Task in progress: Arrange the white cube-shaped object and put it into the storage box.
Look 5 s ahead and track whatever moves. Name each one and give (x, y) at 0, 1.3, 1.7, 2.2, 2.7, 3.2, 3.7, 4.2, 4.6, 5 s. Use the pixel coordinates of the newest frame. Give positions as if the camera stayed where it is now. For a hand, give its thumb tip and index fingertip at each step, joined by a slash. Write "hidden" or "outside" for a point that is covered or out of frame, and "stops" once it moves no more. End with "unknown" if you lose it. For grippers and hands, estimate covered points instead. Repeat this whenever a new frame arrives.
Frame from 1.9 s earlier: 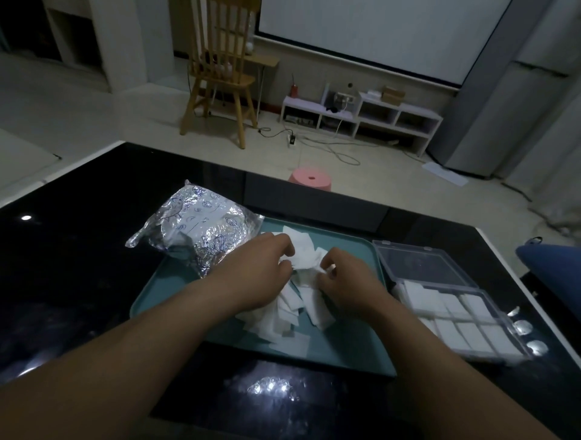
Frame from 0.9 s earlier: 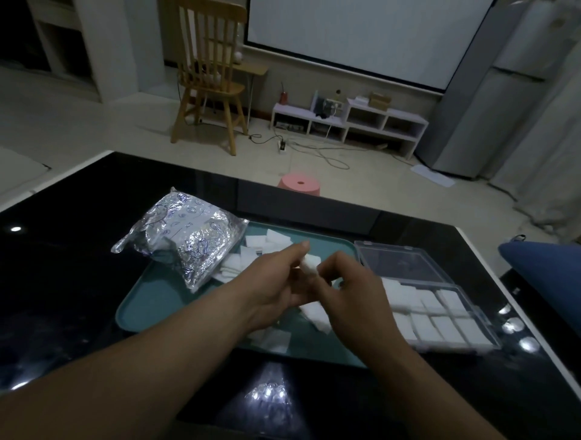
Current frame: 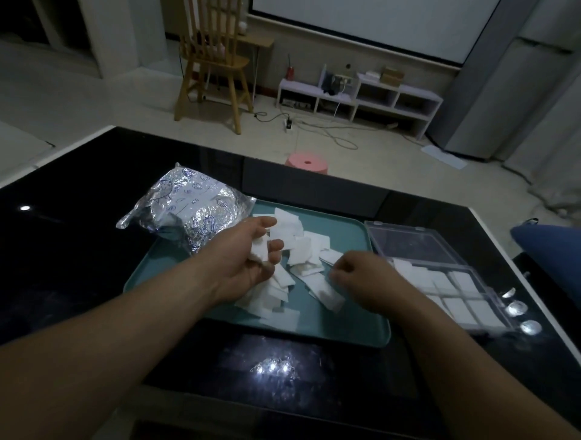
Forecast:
stack of white square pads: (260, 248) (259, 248) (258, 253) (295, 250) (290, 241) (283, 252) (298, 261) (299, 262) (293, 247) (305, 256)
left hand: (268, 230)/(280, 225) (278, 229)/(273, 222) (276, 238)/(281, 226) (304, 223)/(314, 235) (300, 221)/(311, 231) (293, 224)/(302, 229) (302, 224)/(325, 246) (301, 221)/(330, 246) (288, 217)/(322, 239) (305, 236)/(326, 240)
right hand: (330, 272)/(338, 280) (299, 262)/(302, 237) (309, 240)/(303, 239) (323, 234)/(319, 239) (284, 254)/(303, 251) (332, 219)/(334, 233) (279, 278)/(304, 256) (286, 289)/(308, 259) (288, 269)/(303, 256) (307, 257)/(312, 258)

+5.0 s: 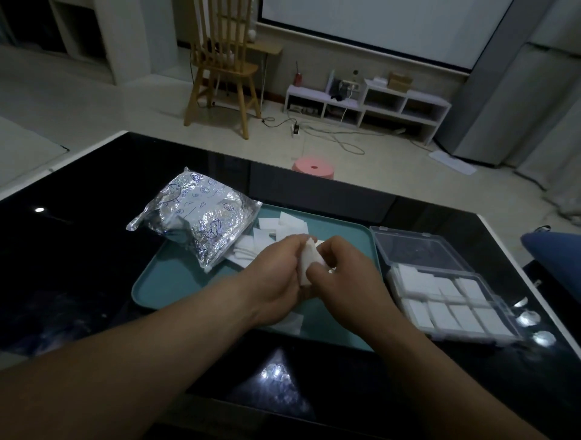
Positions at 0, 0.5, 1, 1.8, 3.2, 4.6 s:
stack of white square pads: (310, 260) (337, 259) (378, 283) (396, 276) (443, 271) (406, 279)
left hand: (310, 240)/(331, 244) (344, 235)/(358, 242) (387, 253)/(413, 273) (380, 277)/(404, 274) (419, 286)/(411, 292) (382, 275)/(384, 261)
right hand: (312, 261)/(317, 262) (333, 274)/(350, 268) (366, 309)/(387, 287) (416, 268)/(416, 280) (448, 273)/(450, 273) (424, 257)/(420, 261)

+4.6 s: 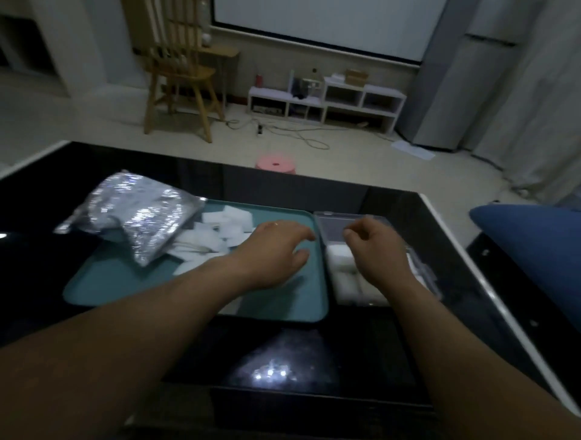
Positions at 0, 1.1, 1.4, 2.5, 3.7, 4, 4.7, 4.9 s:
stack of white square pads: hidden (256, 243) (260, 244) (200, 237) (218, 245) (211, 247) (223, 255) (220, 251)
left hand: (307, 250)/(312, 239) (217, 227)/(222, 226) (230, 237)/(234, 235) (204, 221)/(217, 216) (225, 231)/(232, 229) (222, 231)/(229, 227) (236, 211)/(254, 223) (234, 204)/(254, 229)
right hand: (348, 231)/(346, 235) (257, 257)/(266, 252) (270, 248)/(277, 247) (250, 257)/(263, 253) (226, 242)/(231, 239) (257, 234)/(249, 238) (229, 233)/(248, 233) (205, 275)/(227, 249)

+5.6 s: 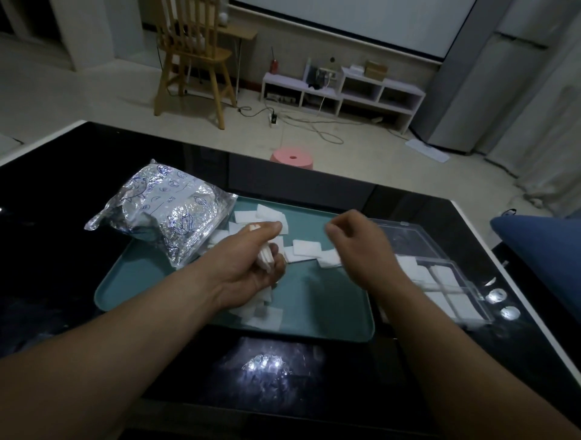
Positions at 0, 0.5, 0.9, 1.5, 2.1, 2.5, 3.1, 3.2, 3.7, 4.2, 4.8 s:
stack of white square pads: (265, 255) (288, 270) (330, 265) (384, 286) (395, 291) (433, 264) (472, 256) (462, 261) (437, 271) (437, 274) hidden
left hand: (286, 227)/(278, 227) (308, 248)/(304, 243) (351, 248)/(343, 251) (397, 246)/(401, 261) (404, 239)/(424, 278) (422, 242)/(431, 250) (430, 251)/(431, 233) (421, 264)/(424, 259) (414, 273)/(415, 265) (437, 287)/(424, 273) (383, 266)/(376, 253)
right hand: (327, 225)/(327, 227) (334, 273)/(329, 265) (345, 259)/(348, 259) (367, 297)/(388, 281) (371, 309)/(387, 281) (418, 268)/(428, 252) (470, 256)/(474, 250) (462, 260)/(467, 254) (438, 268)/(438, 259) (436, 274)/(425, 266) (399, 246)/(389, 241)

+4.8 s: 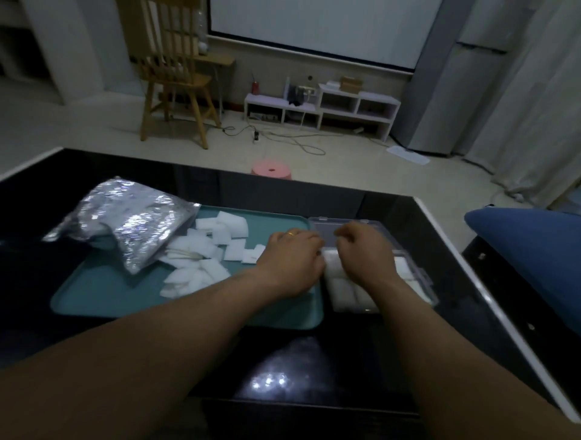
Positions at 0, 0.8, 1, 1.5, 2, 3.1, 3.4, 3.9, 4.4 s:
stack of white square pads: (232, 225) (232, 225) (225, 225) (260, 249) (245, 258) (261, 243) (245, 237) (240, 242) (246, 235)
left hand: (321, 256)/(321, 246) (191, 234)/(207, 224) (191, 239)/(204, 234) (206, 232)/(224, 223) (231, 255)/(234, 238) (255, 222)/(251, 206) (239, 221)/(243, 221) (236, 231)/(241, 218) (248, 226)/(254, 224)
right hand: (341, 238)/(334, 234) (240, 239)/(249, 231) (235, 222)/(230, 202) (273, 246)/(271, 240) (250, 264)/(259, 254) (262, 244)/(255, 237) (231, 253)/(234, 231) (269, 233)/(270, 224) (257, 227)/(253, 200)

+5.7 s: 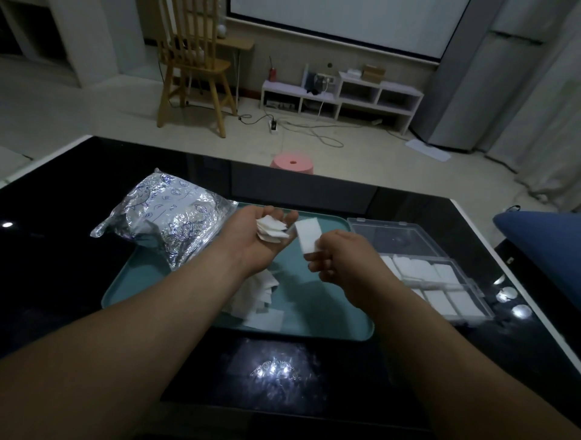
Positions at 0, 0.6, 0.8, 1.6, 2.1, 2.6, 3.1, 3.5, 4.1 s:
stack of white square pads: (273, 229) (280, 231) (284, 230) (294, 235) (298, 252) (295, 255) (292, 255) (291, 251) (291, 261)
left hand: (277, 215)/(278, 211) (280, 217)/(290, 207) (285, 222)/(297, 211) (306, 205)/(309, 212) (303, 209)/(333, 238) (300, 216)/(326, 241) (294, 220)/(319, 237) (291, 234)/(311, 240) (295, 235)/(311, 242)
right hand: (319, 246)/(312, 246) (307, 242)/(301, 249) (288, 245)/(280, 247) (305, 236)/(300, 246) (287, 276)/(304, 250) (279, 279)/(299, 249) (293, 259)/(302, 252) (315, 242)/(326, 249) (288, 268)/(298, 254)

